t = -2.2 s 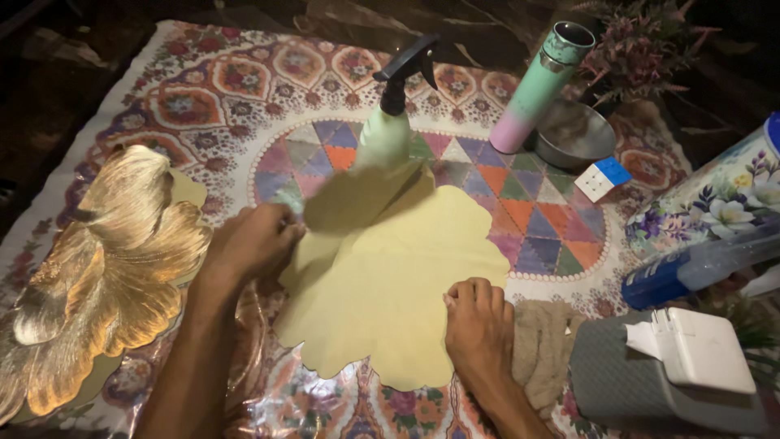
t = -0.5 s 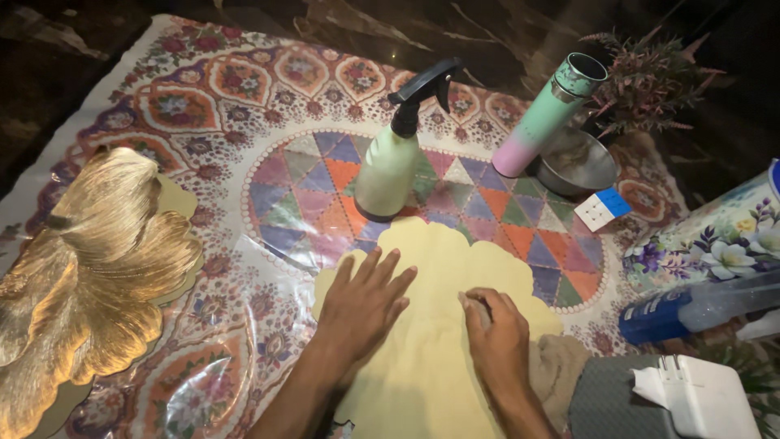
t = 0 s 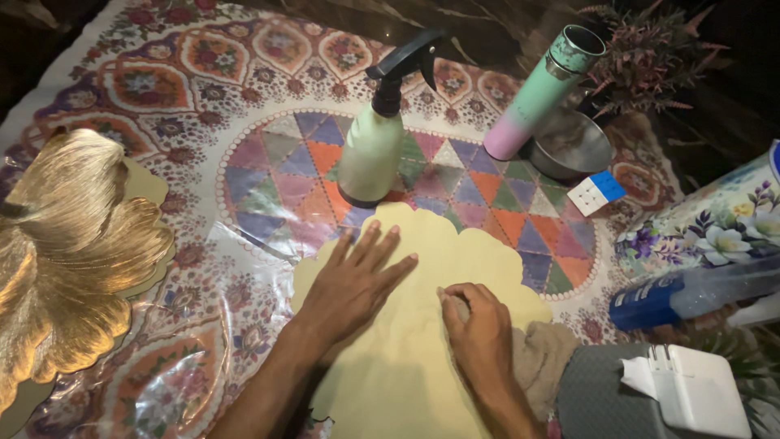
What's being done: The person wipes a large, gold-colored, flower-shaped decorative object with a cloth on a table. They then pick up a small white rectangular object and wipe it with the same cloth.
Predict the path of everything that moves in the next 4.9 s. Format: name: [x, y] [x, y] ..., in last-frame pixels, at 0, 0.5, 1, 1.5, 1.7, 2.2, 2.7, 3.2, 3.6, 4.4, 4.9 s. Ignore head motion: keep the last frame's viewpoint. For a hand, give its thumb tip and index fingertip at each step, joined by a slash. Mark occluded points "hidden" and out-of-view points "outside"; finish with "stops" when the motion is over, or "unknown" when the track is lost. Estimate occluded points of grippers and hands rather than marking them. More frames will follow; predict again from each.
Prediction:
beige cloth: [540, 362] [540, 360] [534, 368] [525, 364] [527, 365] [521, 358] [520, 354] [517, 361] [518, 359] [526, 346] [514, 346]
left hand: [391, 285]/[412, 253] [419, 334]/[415, 267] [417, 335]/[418, 268] [409, 294]/[418, 268] [417, 296]/[417, 280] [423, 276]/[428, 278] [430, 302]/[428, 306] [393, 259]/[387, 251] [397, 285]/[378, 236] stops
right hand: [443, 296]/[448, 294] [446, 307]/[443, 301] [426, 323]/[425, 317] [466, 303]/[464, 279] [452, 308]/[452, 282] [428, 328]/[443, 307] [452, 308]/[457, 294] [410, 334]/[423, 307] [415, 348]/[413, 306] [432, 303]/[431, 294] [403, 328]/[402, 319]

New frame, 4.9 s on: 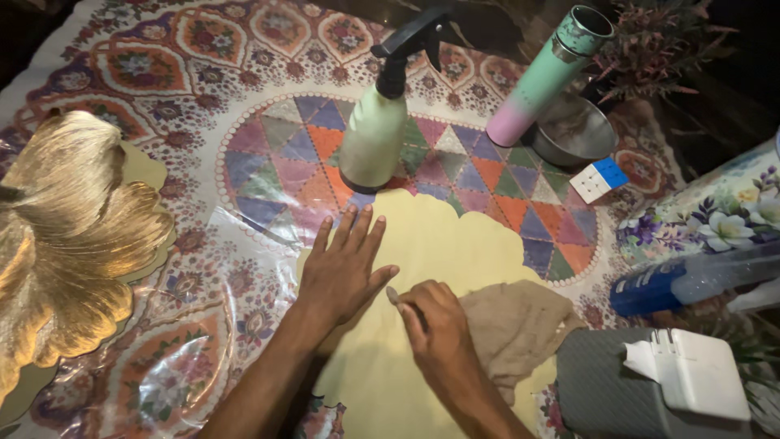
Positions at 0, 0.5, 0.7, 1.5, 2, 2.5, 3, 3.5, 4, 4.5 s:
beige cloth: [514, 328] [520, 323] [521, 323] [506, 331] [508, 325] [502, 324] [498, 326] [502, 328] [494, 330] [488, 321]
left hand: [395, 269]/[378, 218] [395, 270]/[378, 218] [395, 270]/[379, 218] [394, 264]/[382, 219] [385, 257]/[382, 219] [385, 256]/[381, 219] [384, 258]/[381, 218] [384, 258]/[381, 220] [382, 256]/[382, 219] [369, 241]/[372, 195]
right hand: [403, 310]/[403, 301] [423, 292]/[421, 284] [422, 296]/[425, 292] [400, 303]/[404, 299] [402, 289]/[405, 281] [393, 304]/[396, 298] [378, 329]/[380, 321] [386, 317]/[388, 314] [377, 312]/[380, 309] [375, 312]/[380, 310]

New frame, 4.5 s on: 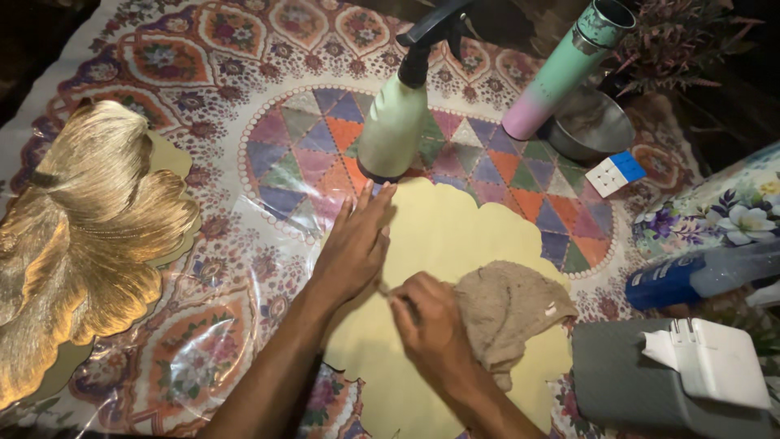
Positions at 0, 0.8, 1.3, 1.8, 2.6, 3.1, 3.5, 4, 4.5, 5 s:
beige cloth: [506, 312] [490, 314] [489, 314] [550, 314] [564, 311] [551, 305] [554, 306] [557, 305] [552, 306] [546, 307]
left hand: [386, 233]/[390, 187] [361, 206]/[363, 182] [310, 191]/[330, 175] [382, 228]/[381, 214] [402, 253]/[399, 223] [437, 313]/[424, 231] stops
right hand: [392, 302]/[397, 300] [375, 310]/[380, 308] [370, 308]/[376, 308] [468, 270]/[471, 269] [477, 270]/[481, 264] [445, 290]/[444, 283] [456, 281]/[456, 274] [461, 268]/[461, 263] [452, 299]/[446, 291] [438, 297]/[435, 290]

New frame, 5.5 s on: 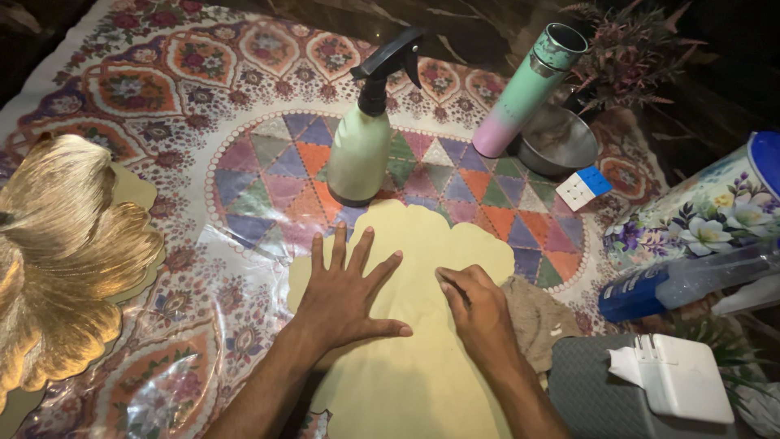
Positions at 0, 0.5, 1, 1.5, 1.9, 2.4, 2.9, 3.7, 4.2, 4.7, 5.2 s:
beige cloth: [533, 324] [525, 325] [526, 323] [528, 326] [526, 327] [517, 326] [502, 336] [508, 330] stops
left hand: [409, 335]/[397, 253] [409, 334]/[397, 253] [411, 333]/[398, 252] [409, 336]/[398, 253] [408, 338]/[397, 255] [408, 338]/[395, 254] [383, 287]/[396, 258] [385, 287]/[394, 255] [383, 287]/[394, 256] [372, 281]/[382, 250] [371, 278]/[381, 247]
right hand: [444, 288]/[442, 273] [432, 314]/[431, 312] [425, 304]/[424, 303] [430, 291]/[429, 289] [430, 295]/[432, 292] [413, 301]/[417, 300] [388, 331]/[390, 327] [399, 305]/[401, 302] [403, 294]/[405, 289] [402, 299]/[402, 291] [403, 296]/[397, 284]

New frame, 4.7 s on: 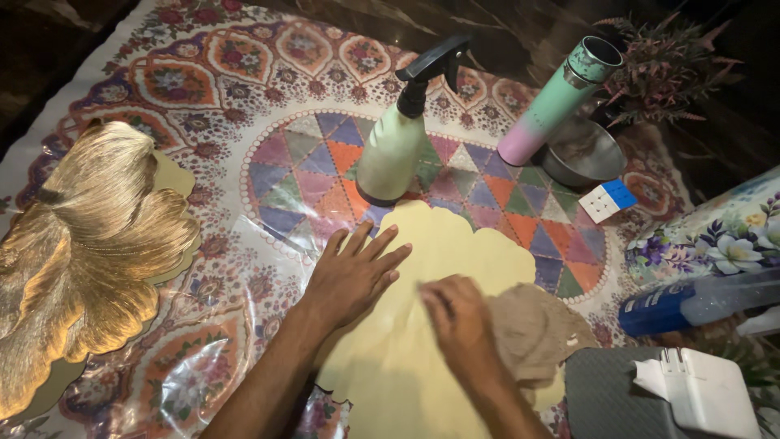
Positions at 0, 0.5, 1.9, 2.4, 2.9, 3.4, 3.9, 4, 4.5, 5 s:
beige cloth: [534, 333] [531, 328] [522, 323] [526, 321] [522, 305] [530, 322] [524, 312] [527, 323] [532, 306] [535, 345]
left hand: [396, 275]/[407, 245] [396, 272]/[406, 243] [413, 299]/[398, 236] stops
right hand: [426, 295]/[426, 287] [427, 292]/[422, 280] [425, 308]/[424, 275] [411, 296]/[426, 258] [406, 254]/[421, 218] [413, 325]/[434, 269] [400, 296]/[427, 242] [409, 329]/[437, 268] [422, 261]/[455, 218] [419, 353]/[439, 291]

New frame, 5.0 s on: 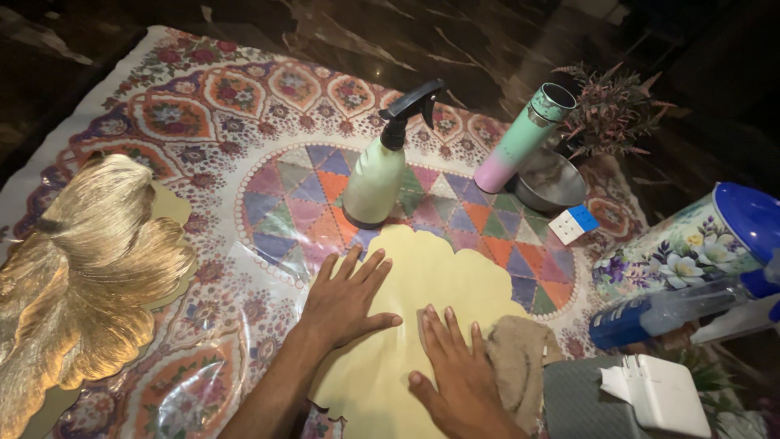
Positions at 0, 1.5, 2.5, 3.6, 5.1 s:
pale yellow flower-shaped placemat: [409, 341] [414, 338] [411, 336] [413, 338] [392, 340]
beige cloth: [516, 363] [528, 340] [512, 335] [536, 362] [539, 367]
left hand: [401, 322]/[384, 261] [378, 288]/[382, 260] [385, 288]/[382, 257] [413, 314]/[385, 249] [418, 338]/[405, 273]
right hand: [408, 375]/[425, 315] [431, 290]/[465, 253] [394, 305]/[417, 259] [440, 346]/[468, 298] [448, 350]/[473, 308]

